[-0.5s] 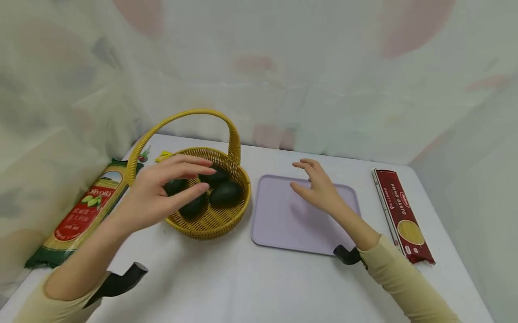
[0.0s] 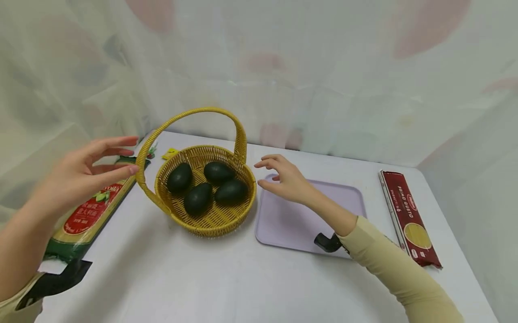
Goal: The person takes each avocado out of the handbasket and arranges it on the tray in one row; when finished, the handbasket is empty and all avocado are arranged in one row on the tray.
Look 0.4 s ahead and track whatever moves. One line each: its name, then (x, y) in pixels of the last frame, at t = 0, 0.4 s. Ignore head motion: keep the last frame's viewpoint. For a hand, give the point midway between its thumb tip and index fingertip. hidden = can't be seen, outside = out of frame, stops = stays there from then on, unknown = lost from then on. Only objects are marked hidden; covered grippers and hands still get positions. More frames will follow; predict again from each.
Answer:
left hand: (129, 156) (138, 168)
right hand: (252, 175) (226, 167)

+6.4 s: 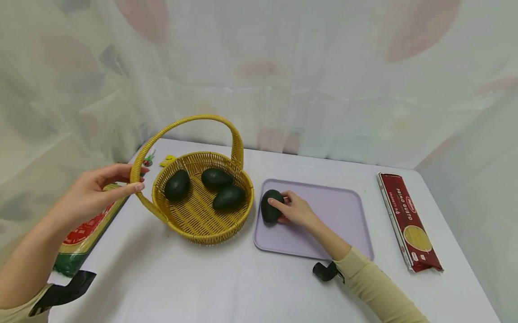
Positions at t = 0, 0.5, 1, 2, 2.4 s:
right hand: (267, 200) (268, 201) (270, 198) (236, 183) (219, 187)

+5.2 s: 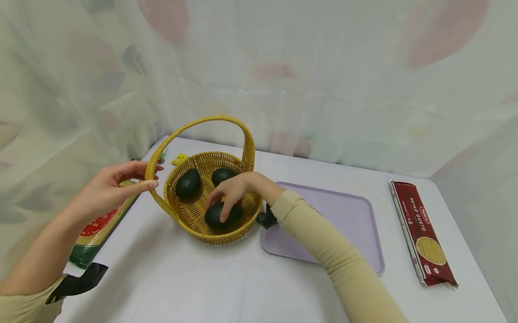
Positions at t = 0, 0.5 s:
dark green avocado: (223, 215) (236, 204)
right hand: (207, 215) (223, 203)

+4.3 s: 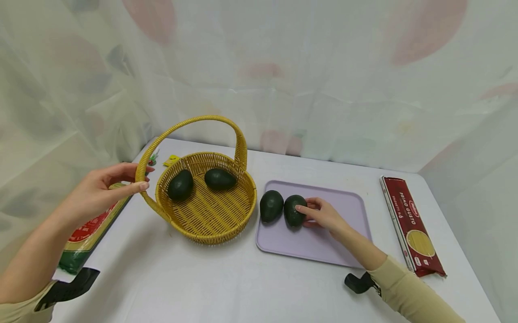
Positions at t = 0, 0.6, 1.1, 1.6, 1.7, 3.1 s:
right hand: (294, 206) (297, 204) (299, 194) (282, 184) (274, 182) (201, 170)

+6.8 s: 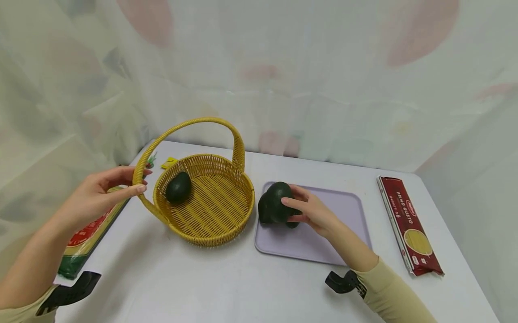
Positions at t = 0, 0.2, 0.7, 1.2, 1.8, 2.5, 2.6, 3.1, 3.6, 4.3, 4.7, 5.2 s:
dark green avocado: (280, 202) (292, 205) (317, 214) (325, 217) (319, 216) (317, 215) stops
right hand: (277, 195) (289, 198) (316, 207) (322, 210) (317, 209) (319, 208) (319, 208) (319, 210) (320, 210) (323, 206) (323, 199) (303, 195)

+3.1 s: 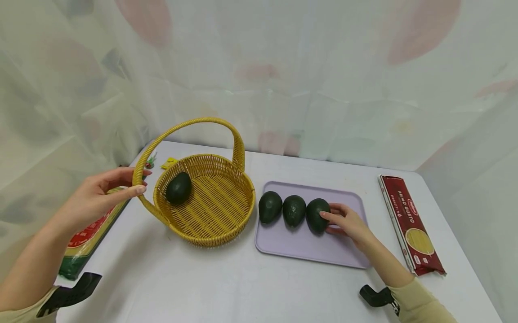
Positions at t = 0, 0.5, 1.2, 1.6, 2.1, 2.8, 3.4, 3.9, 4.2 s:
right hand: (319, 210) (320, 210) (324, 206) (324, 199) (304, 194) (267, 190) (235, 190) (209, 188) (198, 185)

